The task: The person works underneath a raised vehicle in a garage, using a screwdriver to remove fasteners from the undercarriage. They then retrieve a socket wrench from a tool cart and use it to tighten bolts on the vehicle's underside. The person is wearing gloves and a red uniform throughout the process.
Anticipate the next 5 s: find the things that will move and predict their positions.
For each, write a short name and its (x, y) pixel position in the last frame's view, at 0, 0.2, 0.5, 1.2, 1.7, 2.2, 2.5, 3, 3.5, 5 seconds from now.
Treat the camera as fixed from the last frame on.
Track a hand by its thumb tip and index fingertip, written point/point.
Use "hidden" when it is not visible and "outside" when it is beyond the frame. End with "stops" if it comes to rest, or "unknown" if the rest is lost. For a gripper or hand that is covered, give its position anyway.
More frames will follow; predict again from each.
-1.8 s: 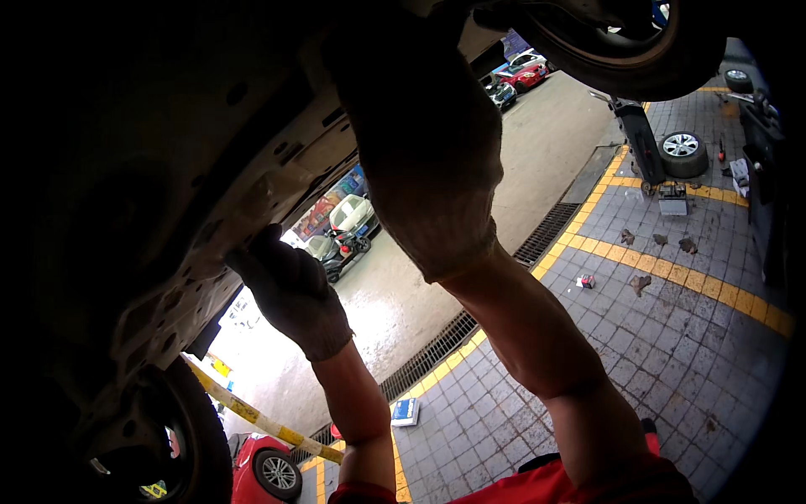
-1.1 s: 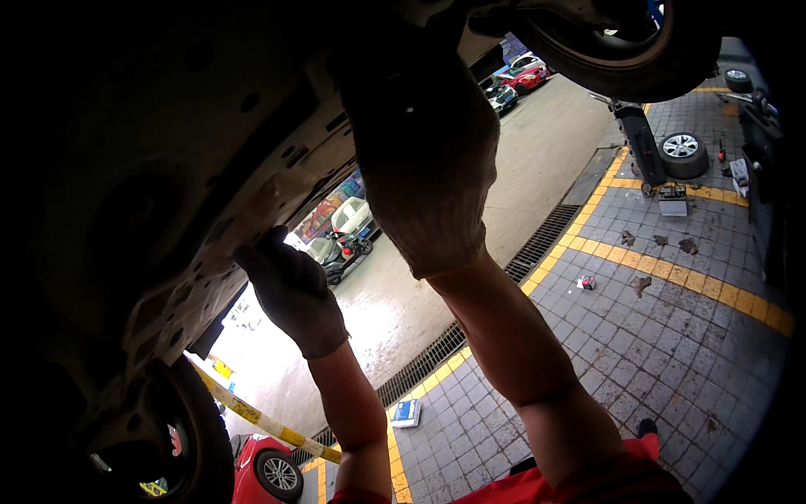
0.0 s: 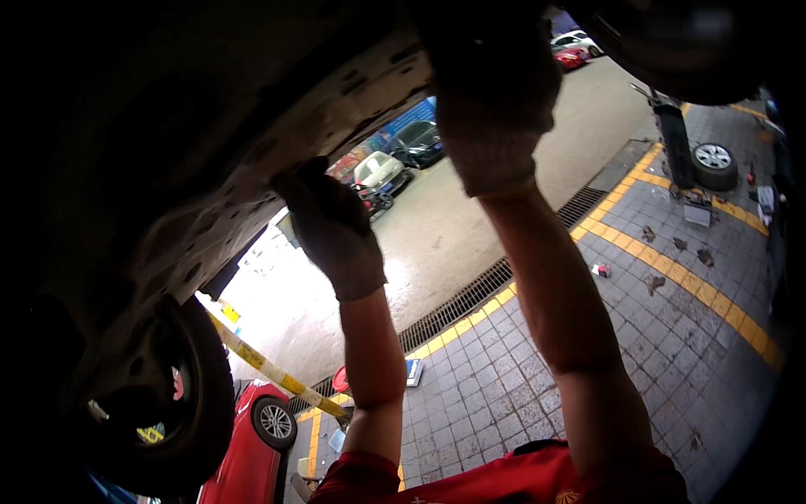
red-handled trim clip removal tool: hidden hidden hidden hidden (439, 119) (449, 95) (458, 95) (469, 95) (524, 174) (530, 385)
left hand: (275, 183)/(330, 161) (279, 185)/(334, 160) (280, 181)/(334, 163) (274, 177)/(323, 166) (276, 182)/(329, 166) (315, 168)/(323, 158) (298, 176)/(315, 162) (274, 186)/(317, 164) (296, 206)/(338, 183) (469, 389)/(493, 377)
right hand: outside (444, 9)/outside (440, 4)/(444, 3) (455, 8)/(452, 9) outside/(458, 20) outside (461, 19)/outside (448, 48)/(432, 18) (501, 146)/(496, 162) (510, 390)/(510, 386)

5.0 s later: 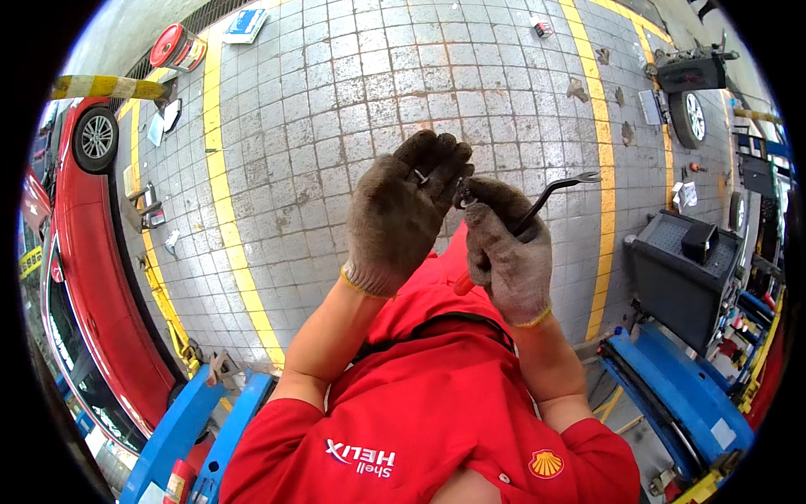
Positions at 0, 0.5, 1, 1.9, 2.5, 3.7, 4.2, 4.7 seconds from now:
red-handled trim clip removal tool: (519, 227) (499, 271) (500, 289) hidden hidden hidden (452, 169) (429, 238)
small black plastic clip: (463, 198) (430, 252) (446, 340) hidden hidden hidden hidden hidden
left hand: (374, 148)/(432, 136) (403, 239)/(415, 234) (419, 375)/(423, 311) unknown
right hand: (474, 207)/(469, 187) (441, 273)/(440, 245) (455, 362)/(454, 330) unknown

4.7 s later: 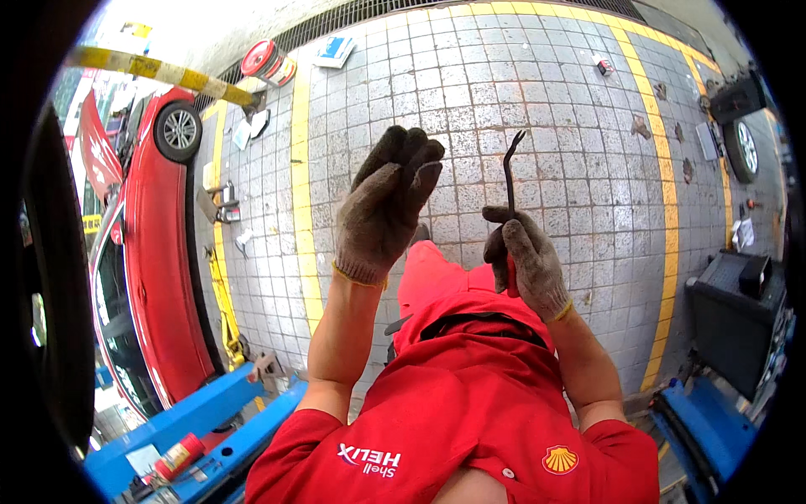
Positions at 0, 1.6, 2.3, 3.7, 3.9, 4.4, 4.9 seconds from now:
red-handled trim clip removal tool: (511, 214) (527, 227) (377, 179) (334, 160) (334, 160) (334, 160) hidden
green-handled screwdriver: hidden hidden (299, 156) (392, 174) (485, 177) (611, 213) (620, 238)
left hand: (387, 172)/(400, 130) (386, 249)/(385, 243) (320, 171)/(322, 179) (369, 159)/(369, 163) (391, 137)/(395, 143) (411, 148)/(414, 148) (536, 56)/(531, 54)
right hand: (513, 222)/(490, 216) (524, 206)/(519, 215) (359, 171)/(367, 172) (408, 173)/(415, 170) (483, 188)/(494, 192) (598, 218)/(596, 233) (633, 211)/(626, 221)

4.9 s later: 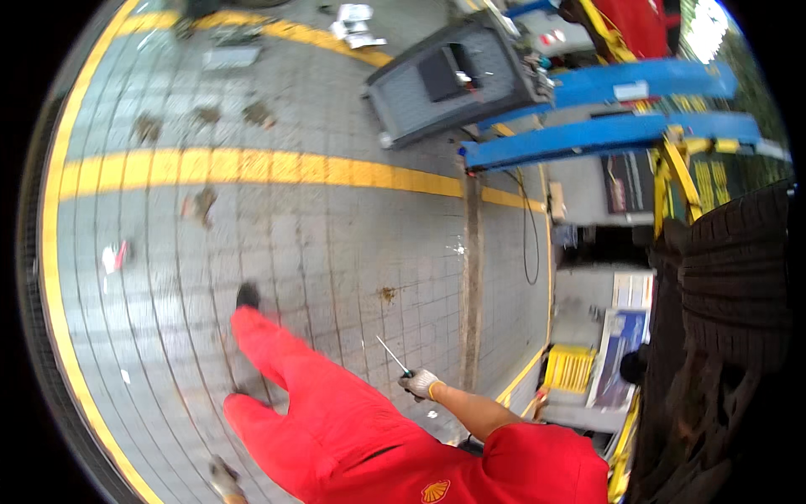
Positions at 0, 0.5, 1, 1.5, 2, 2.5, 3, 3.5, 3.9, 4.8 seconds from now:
green-handled screwdriver: (402, 365) (405, 267) (432, 223) (518, 151) (518, 144) (531, 145) (524, 137) (525, 139) (530, 156) (542, 117)
gray cordless impact wrench: hidden (532, 60) (532, 60) (532, 60) (536, 66) (541, 59) (549, 60) stops
left hand: (215, 454)/(219, 462) (178, 303)/(180, 307) (345, 34)/(341, 36) (546, 64)/(539, 63) (529, 71)/(528, 64) (538, 70)/(530, 55) (537, 80)/(538, 75) (526, 82)/(526, 85) (526, 102)/(524, 101) (549, 63)/(546, 65)
right hand: (398, 380)/(405, 384) (402, 255)/(400, 269) (440, 195)/(434, 201) (524, 125)/(517, 128) (526, 119)/(519, 120) (537, 124)/(531, 125) (531, 119)/(525, 120) (533, 121)/(526, 122) (532, 137)/(526, 138) (542, 104)/(537, 104)

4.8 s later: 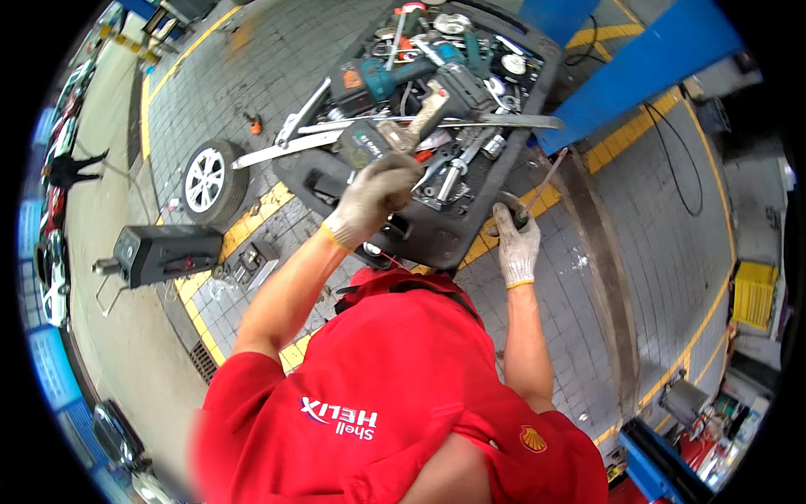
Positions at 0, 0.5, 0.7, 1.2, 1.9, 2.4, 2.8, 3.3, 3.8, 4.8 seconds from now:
green-handled screwdriver: (530, 204) hidden hidden hidden (556, 256) (545, 242) (531, 217) (586, 127) (394, 220) (277, 351)
left hand: (407, 180)/(413, 179) (208, 477)/(208, 471) outside (234, 304)/(243, 309) (464, 204)/(466, 186) (461, 206)/(462, 196) (462, 205)/(459, 199) (448, 194)/(442, 186) (376, 270)/(373, 246) (283, 387)/(285, 373)
right hand: (501, 207)/(501, 199) (477, 185)/(479, 176) (473, 188)/(476, 181) (491, 180)/(488, 169) (533, 255)/(528, 254) (520, 246)/(517, 244) (504, 226)/(501, 225) (516, 136)/(518, 127) (373, 254)/(385, 254) (281, 381)/(278, 363)

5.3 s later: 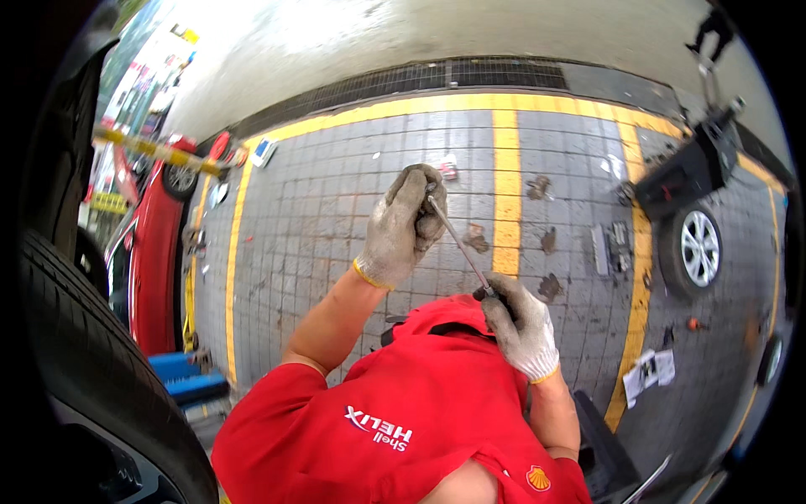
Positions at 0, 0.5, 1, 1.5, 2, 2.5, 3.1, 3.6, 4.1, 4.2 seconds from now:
green-handled screwdriver: (471, 262) (361, 181) (268, 145) (186, 176) (132, 191) (101, 200) (98, 201) (100, 204) (98, 202) (100, 195)
small metal screw: (429, 198) (308, 164) (230, 145) (147, 180) (98, 190) (73, 196) (70, 193) (65, 205) (64, 203) (68, 192)
left hand: (416, 169)/(437, 182) (293, 159)/(308, 163) (218, 142)/(231, 147) (138, 182)/(150, 177) (92, 193)/(104, 191) (70, 201)/(76, 193) (73, 195)/(78, 195) (79, 195)/(82, 203) (80, 190)/(84, 200) (80, 188)/(86, 197)
right hand: (490, 299)/(489, 278) (397, 203)/(387, 185) (295, 155)/(283, 148) (210, 178)/(211, 178) (152, 193)/(149, 195) (120, 204)/(119, 206) (114, 204)/(113, 213) (123, 202)/(121, 214) (125, 195)/(122, 219) (130, 191)/(124, 205)

